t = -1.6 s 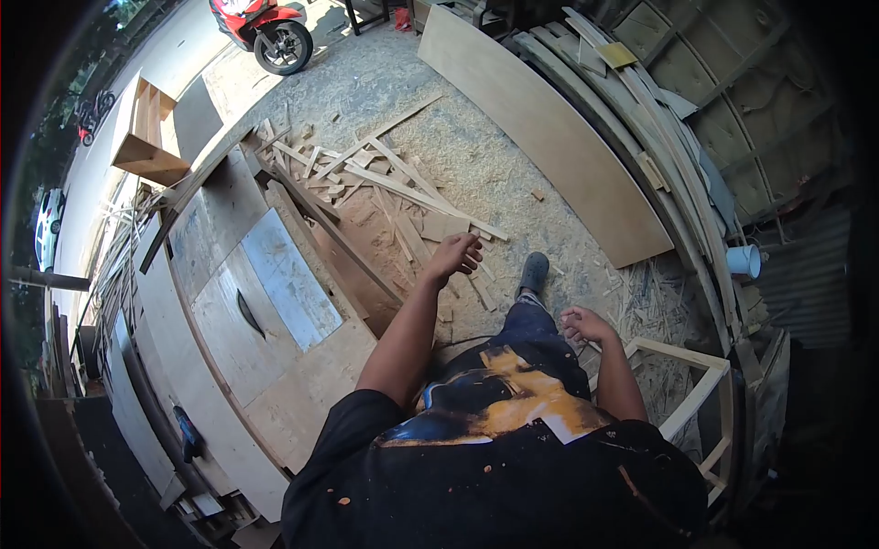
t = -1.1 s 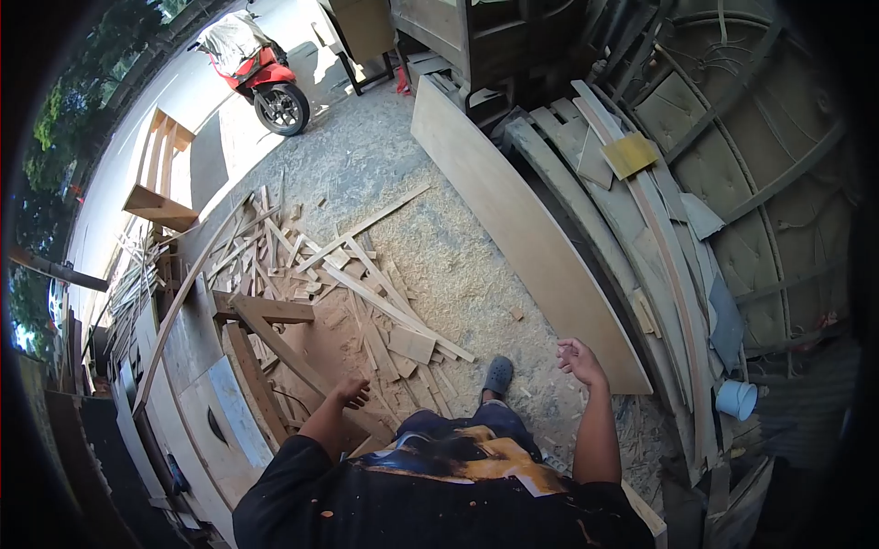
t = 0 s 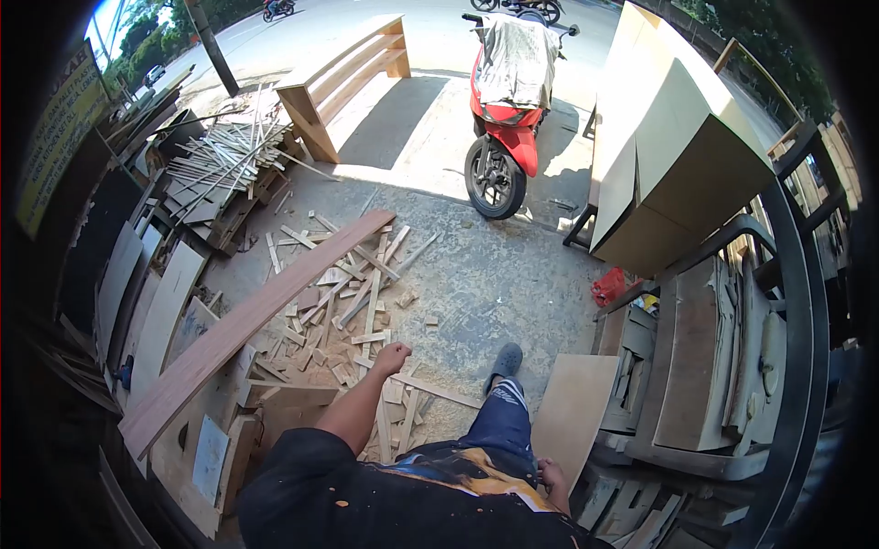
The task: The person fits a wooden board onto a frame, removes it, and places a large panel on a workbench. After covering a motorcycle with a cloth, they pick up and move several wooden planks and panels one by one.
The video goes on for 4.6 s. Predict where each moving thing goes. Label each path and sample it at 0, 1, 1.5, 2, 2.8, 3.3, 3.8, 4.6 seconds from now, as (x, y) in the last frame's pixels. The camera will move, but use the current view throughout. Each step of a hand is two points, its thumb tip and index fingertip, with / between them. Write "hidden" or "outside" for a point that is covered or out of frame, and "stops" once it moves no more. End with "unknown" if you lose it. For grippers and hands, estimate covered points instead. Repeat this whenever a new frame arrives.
black and purple patterned cloth: hidden hidden hidden hidden (551, 80) (548, 89) (570, 37) outside
left hand: (409, 349)/(408, 355) (384, 104)/(383, 111) (357, 124)/(359, 128) (379, 65)/(379, 68) (525, 29)/(534, 28) (521, 40)/(531, 40) (528, 34)/(536, 35) outside
right hand: (538, 459)/(535, 461) (417, 114)/(418, 117) (393, 51)/(393, 53) (441, 58)/(443, 61) (546, 83)/(548, 87) (543, 111)/(544, 115) (578, 37)/(582, 40) outside

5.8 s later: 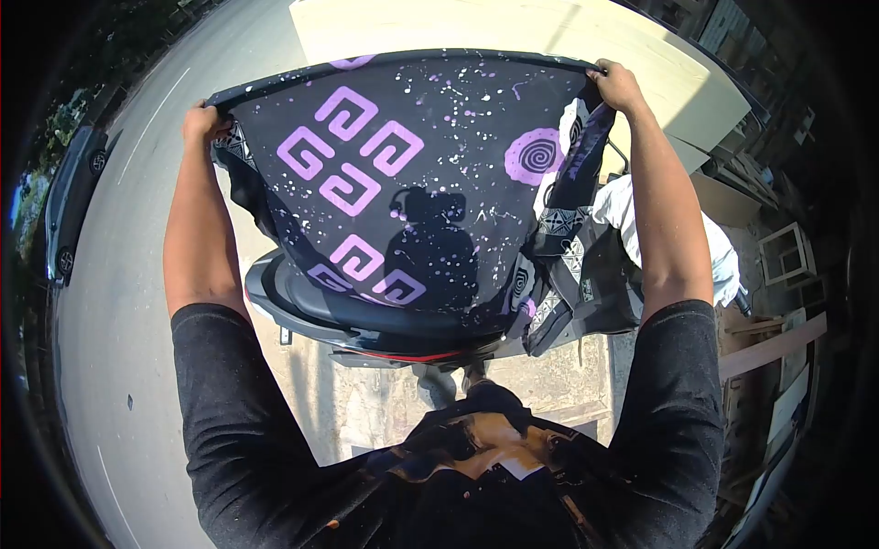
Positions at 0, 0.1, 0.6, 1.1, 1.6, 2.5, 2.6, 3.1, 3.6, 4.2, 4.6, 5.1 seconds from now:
black and purple patterned cloth: (419, 178) (410, 159) (386, 189) (401, 319) (410, 300) (406, 314) (397, 316) (401, 266) (401, 266) (401, 266) (401, 266) hidden
left hand: (213, 113)/(217, 103) (196, 75)/(191, 66) (167, 256)/(170, 247) (276, 419)/(273, 414) (289, 272)/(279, 271) (256, 239)/(257, 240) (261, 265)/(266, 261) (453, 287)/(450, 281) (593, 398)/(588, 396) (730, 360)/(728, 362) (701, 291)/(698, 296) (740, 243)/(736, 245)
right hand: (588, 70)/(596, 68) (603, 18)/(606, 19) (576, 250)/(582, 237) (558, 405)/(561, 398) (545, 401)/(551, 395) (486, 409)/(494, 403) (483, 406)/(502, 397) (541, 466)/(548, 465) (674, 470)/(673, 470) (658, 459)/(657, 457) (762, 383)/(762, 381) (761, 340)/(759, 340)

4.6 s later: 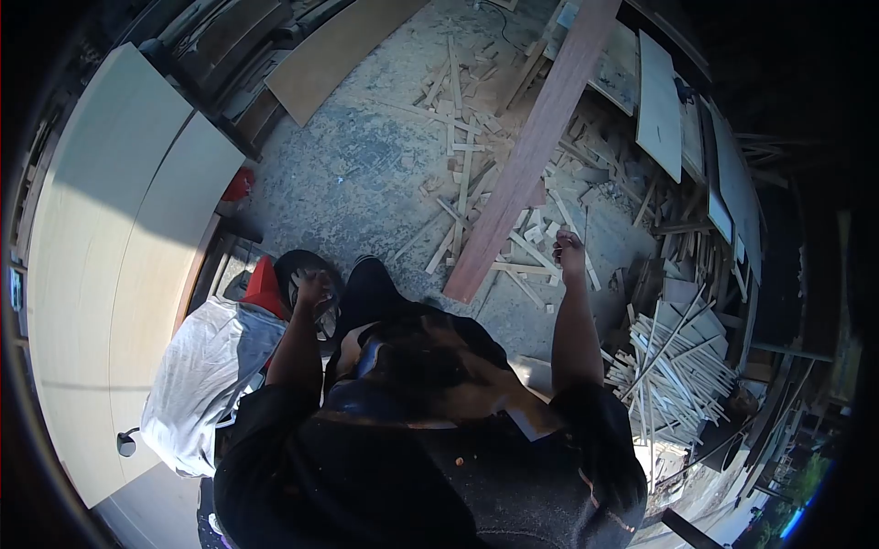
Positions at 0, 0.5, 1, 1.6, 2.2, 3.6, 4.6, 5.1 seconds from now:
long narrow reddish plank: (545, 126) (545, 126) (573, 88) (573, 68) outside outside outside outside
left hand: (323, 272)/(328, 277) (328, 108)/(330, 113) (367, 39)/(365, 46) (402, 7)/(398, 13) (437, 4)/(434, 10) outside (182, 27)/(182, 34) (186, 20)/(182, 29)
right hand: (559, 237)/(557, 234) (509, 149)/(508, 152) (562, 110)/(572, 120) (580, 84)/(574, 92) outside/(567, 1) outside outside outside

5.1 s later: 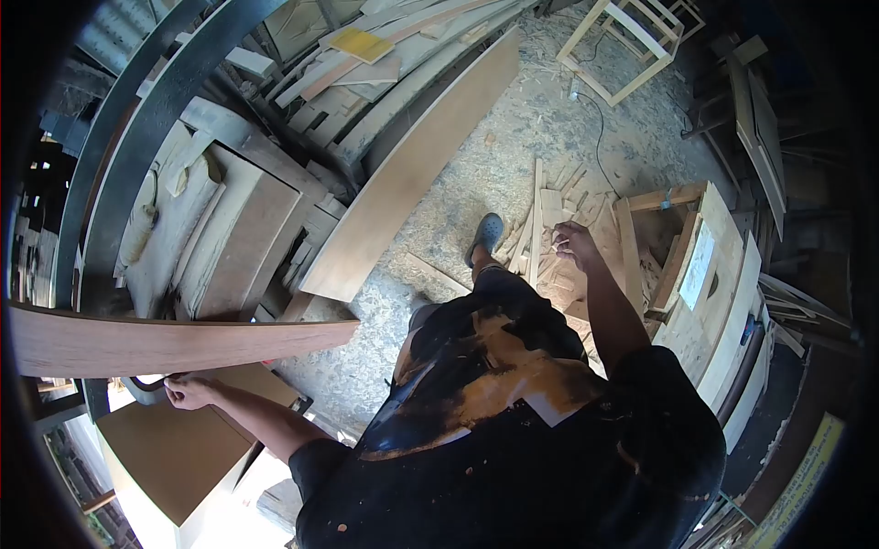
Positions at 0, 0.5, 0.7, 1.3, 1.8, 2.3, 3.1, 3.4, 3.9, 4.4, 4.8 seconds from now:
long narrow reddish plank: (172, 346) (356, 255) stops
wide pale plywood panel: (412, 165) (412, 165) (412, 165) (412, 165) (412, 165) (412, 165) (481, 69) (482, 79) (521, 69) (565, 43) (564, 40)
left hand: (167, 381)/(168, 378) (474, 93)/(483, 107) (492, 51)/(498, 61) (529, 29)/(526, 35) (530, 27)/(529, 33) (523, 7)/(524, 13) (496, 40)/(503, 49) (507, 48)/(510, 53) (562, 51)/(560, 56) (606, 64)/(603, 67) (608, 75)/(604, 76)
right hand: (557, 227)/(556, 231) (554, 120)/(552, 123) (570, 94)/(567, 98) (616, 129)/(613, 129) (630, 41)/(628, 44) (591, 16)/(591, 20) (591, 7)/(592, 9) (582, 3)/(583, 6) (573, 3)/(572, 5) outside/(542, 1) outside

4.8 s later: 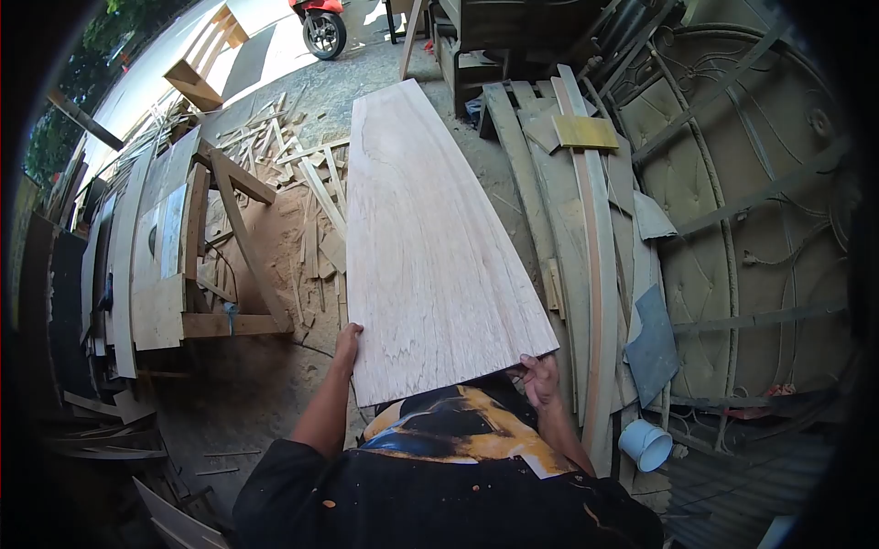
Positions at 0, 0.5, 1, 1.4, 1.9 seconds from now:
wide pale plywood panel: (426, 240) (401, 233) (351, 213) (318, 185) (314, 147)
left hand: (356, 328)/(363, 332) (350, 331)/(352, 337) (356, 328)/(370, 329) (344, 315)/(358, 313) (338, 311)/(352, 308)
right hand: (526, 357)/(527, 335) (480, 355)/(484, 347) (291, 374)/(294, 281) (200, 338)/(177, 245) (158, 319)/(143, 225)

